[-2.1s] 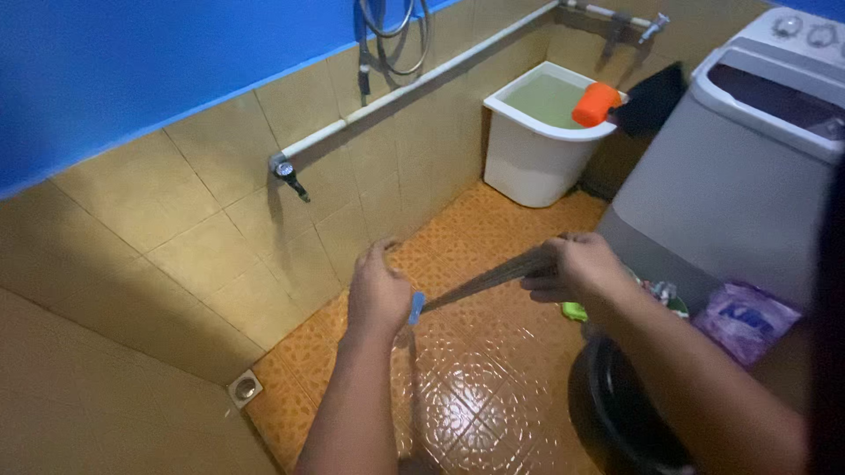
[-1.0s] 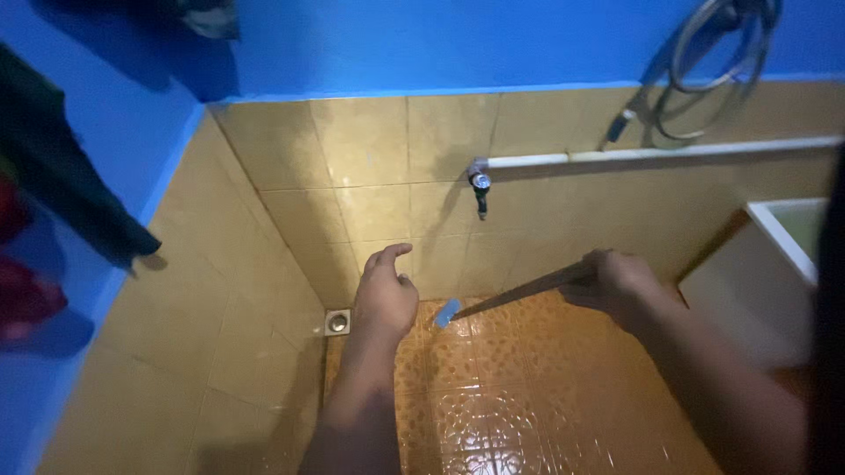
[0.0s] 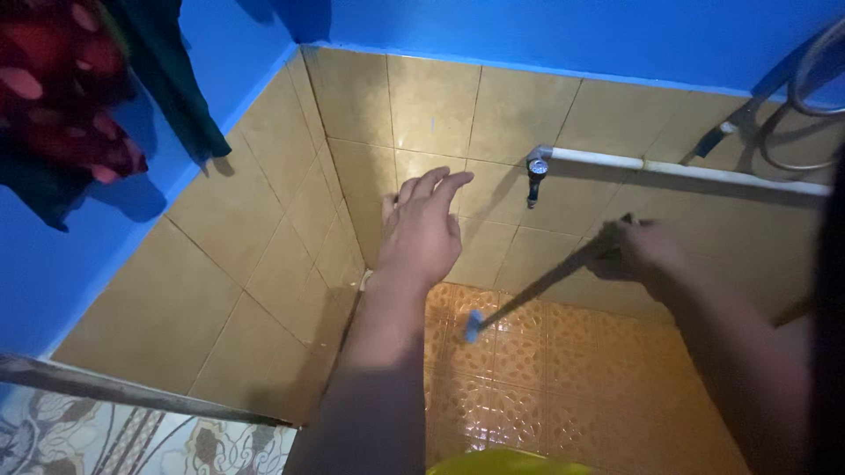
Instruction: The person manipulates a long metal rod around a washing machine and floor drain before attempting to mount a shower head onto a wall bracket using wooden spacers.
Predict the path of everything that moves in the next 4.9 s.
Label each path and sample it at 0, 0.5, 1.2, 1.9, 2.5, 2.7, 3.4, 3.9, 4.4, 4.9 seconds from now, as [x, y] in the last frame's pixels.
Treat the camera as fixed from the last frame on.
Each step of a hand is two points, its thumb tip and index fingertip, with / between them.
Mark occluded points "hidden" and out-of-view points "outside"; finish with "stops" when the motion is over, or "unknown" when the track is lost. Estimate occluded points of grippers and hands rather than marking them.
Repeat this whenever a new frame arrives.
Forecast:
long-handled scrub brush with blue head: [544, 282] [520, 285] [584, 311] [520, 301] [577, 306] [583, 299] [502, 285] [524, 292] [584, 309] [523, 300]
left hand: [445, 221]/[464, 175] [453, 214]/[470, 167] [461, 217]/[477, 174] [457, 211]/[470, 167] [462, 221]/[477, 176] [465, 218]/[481, 173] [441, 213]/[455, 167] [433, 210]/[444, 167] [460, 212]/[475, 168] [435, 212]/[448, 167]
right hand: [605, 226]/[593, 240] [588, 242]/[581, 255] [612, 255]/[616, 272] [589, 261]/[585, 270] [617, 245]/[619, 268] [613, 228]/[617, 253] [565, 239]/[567, 248] [572, 255]/[578, 265] [606, 250]/[611, 268] [567, 277]/[571, 269]

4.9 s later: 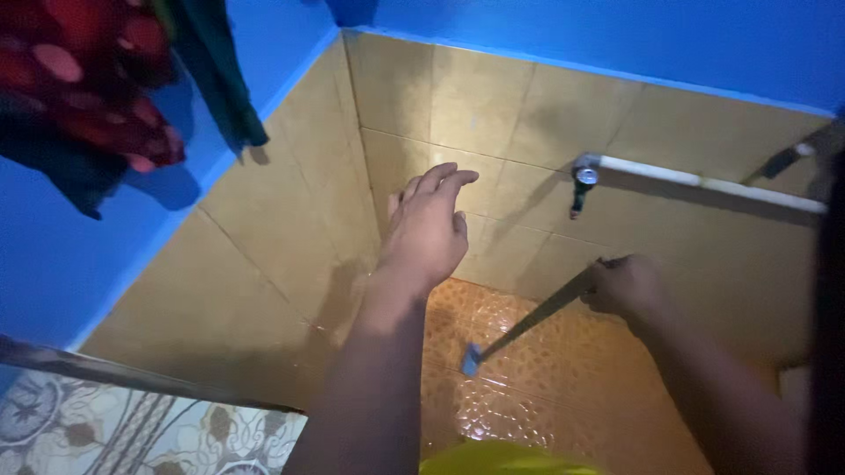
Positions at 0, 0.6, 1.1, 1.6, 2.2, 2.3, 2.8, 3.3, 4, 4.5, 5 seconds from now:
long-handled scrub brush with blue head: [539, 314] [491, 290] [578, 310] [584, 301] [532, 292] [529, 295] [547, 285] [576, 285] [521, 273] [511, 273] [554, 301]
left hand: [454, 219]/[471, 173] [425, 214]/[441, 170] [471, 215]/[489, 171] [486, 214]/[502, 168] [453, 217]/[463, 172] [447, 219]/[456, 175] [483, 211]/[459, 154] [486, 211]/[472, 151] [437, 204]/[423, 146] [428, 210]/[422, 160] [435, 208]/[428, 158]
right hand: [588, 294]/[592, 285] [578, 236]/[573, 262] [647, 243]/[644, 272] [627, 238]/[628, 256] [582, 225]/[581, 235] [582, 230]/[583, 236] [597, 220]/[603, 226] [614, 219]/[620, 226] [575, 216]/[572, 219] [565, 222]/[562, 226] [581, 237]/[580, 246]

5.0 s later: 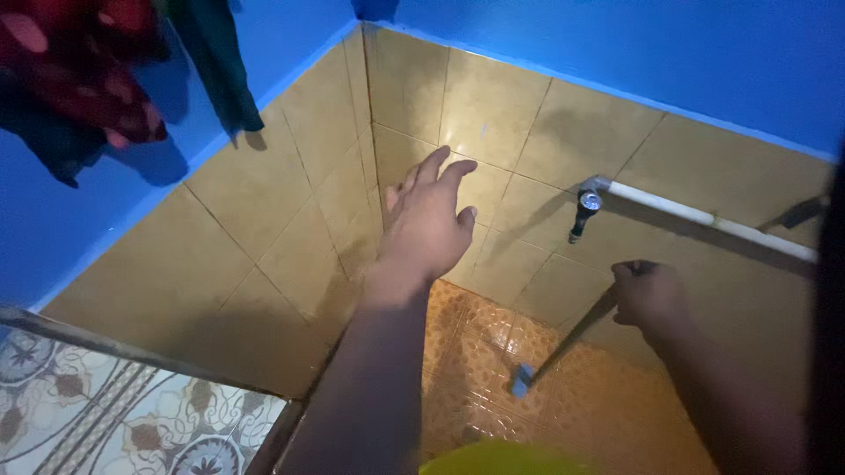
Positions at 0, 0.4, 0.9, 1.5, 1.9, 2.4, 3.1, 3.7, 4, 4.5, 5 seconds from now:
long-handled scrub brush with blue head: [577, 330] [565, 321] [515, 293] [501, 294] [506, 298] [493, 257] [520, 273] [512, 272] [482, 256] [495, 260] [539, 285]
left hand: [467, 215]/[468, 163] [453, 219]/[453, 169] [421, 220]/[419, 161] [385, 201]/[389, 152] [386, 192]/[388, 145] [407, 191]/[405, 142] [413, 180]/[411, 137] [415, 173]/[418, 128] [422, 169]/[425, 125] stops
right hand: [615, 267]/[613, 276] [600, 259]/[600, 267] [569, 243]/[568, 244] [545, 239]/[546, 243] [537, 243]/[537, 246] [546, 208]/[545, 212] [552, 210]/[559, 226] [544, 210]/[543, 212] [550, 206]/[547, 213] [554, 207]/[552, 215] [544, 213]/[554, 228]

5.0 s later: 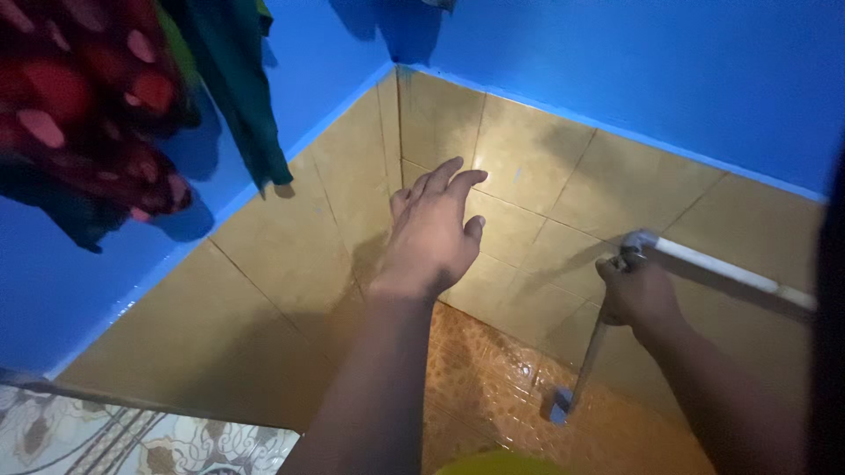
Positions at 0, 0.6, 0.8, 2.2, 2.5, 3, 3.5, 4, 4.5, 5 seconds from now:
long-handled scrub brush with blue head: [593, 346] [522, 286] [517, 282] [517, 304] [512, 297] [547, 320] [564, 327] [513, 301] [511, 310] [566, 337]
left hand: [476, 220]/[479, 174] [470, 218]/[473, 166] [468, 220]/[472, 170] [428, 227]/[444, 170] [411, 226]/[431, 169] [418, 214]/[440, 162] [427, 215]/[442, 165] [402, 221]/[419, 163] [404, 223]/[415, 173] [431, 238]/[442, 189]
right hand: [601, 266]/[610, 282] [599, 239]/[594, 247] [596, 237]/[591, 247] [572, 251]/[570, 258] [566, 246]/[563, 254] [586, 263]/[593, 267] [594, 266]/[599, 272] [569, 254]/[571, 260] [567, 264]/[566, 267] [585, 275]/[591, 279]

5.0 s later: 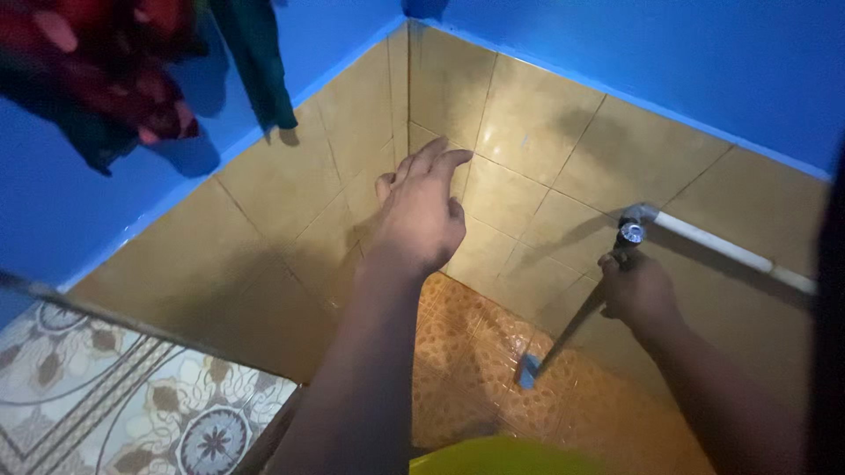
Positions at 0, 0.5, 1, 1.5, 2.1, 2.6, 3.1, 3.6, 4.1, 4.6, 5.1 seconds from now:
long-handled scrub brush with blue head: [576, 321] [548, 309] [497, 303] [489, 359] [455, 352] [462, 332] [602, 403] outside outside outside [607, 371]
left hand: [447, 205]/[463, 155] [447, 246]/[453, 189] [403, 255]/[416, 195] [325, 273]/[343, 210] [317, 275]/[334, 210] [365, 249]/[391, 194] [503, 270]/[544, 225] [601, 313]/[662, 266] [664, 335]/[735, 307] [666, 266]/[742, 247] [605, 203]/[670, 175]
right hand: [602, 260]/[607, 264] [587, 251]/[587, 254] [558, 247]/[557, 254] [523, 298]/[531, 302] [506, 295]/[512, 297] [538, 287]/[540, 294] [673, 365]/[678, 373] [787, 461]/[796, 471] outside outside [709, 377]/[707, 396]

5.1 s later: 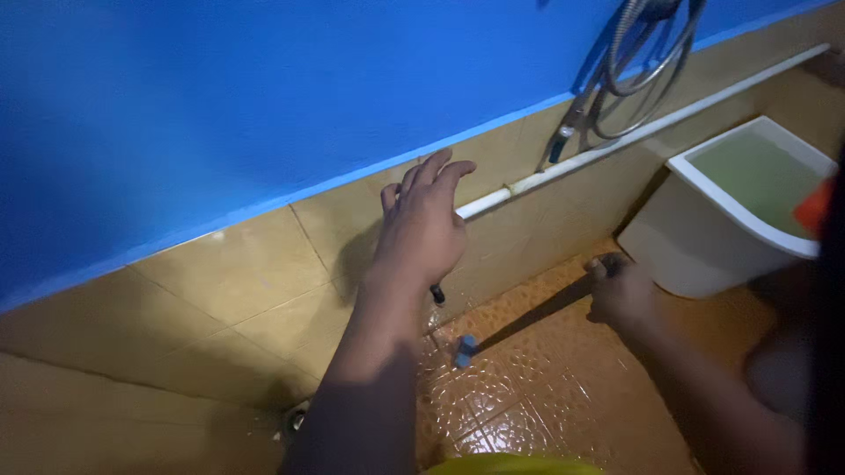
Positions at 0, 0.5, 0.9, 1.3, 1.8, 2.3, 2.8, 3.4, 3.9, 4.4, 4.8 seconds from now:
long-handled scrub brush with blue head: [537, 313] [567, 316] [677, 360] [681, 372] [626, 332] [678, 347] [725, 374] [618, 289] [644, 294] [732, 380] [711, 364]
left hand: [445, 219]/[467, 163] [477, 221]/[500, 169] [572, 236]/[608, 189] [580, 240]/[614, 193] [579, 241]/[610, 189] [637, 249]/[666, 204] [645, 246]/[681, 200] [593, 165]/[634, 124] [616, 162]/[656, 123] [683, 203]/[727, 169] [670, 196]/[710, 163]
right hand: [588, 259]/[593, 268] [631, 266]/[632, 270] [736, 302]/[740, 309] [730, 307]/[732, 314] [715, 290]/[705, 298] [761, 311]/[746, 319] [777, 317]/[780, 319] [702, 261]/[696, 272] [737, 270]/[727, 284] [815, 336]/[805, 350] [801, 329]/[790, 342]

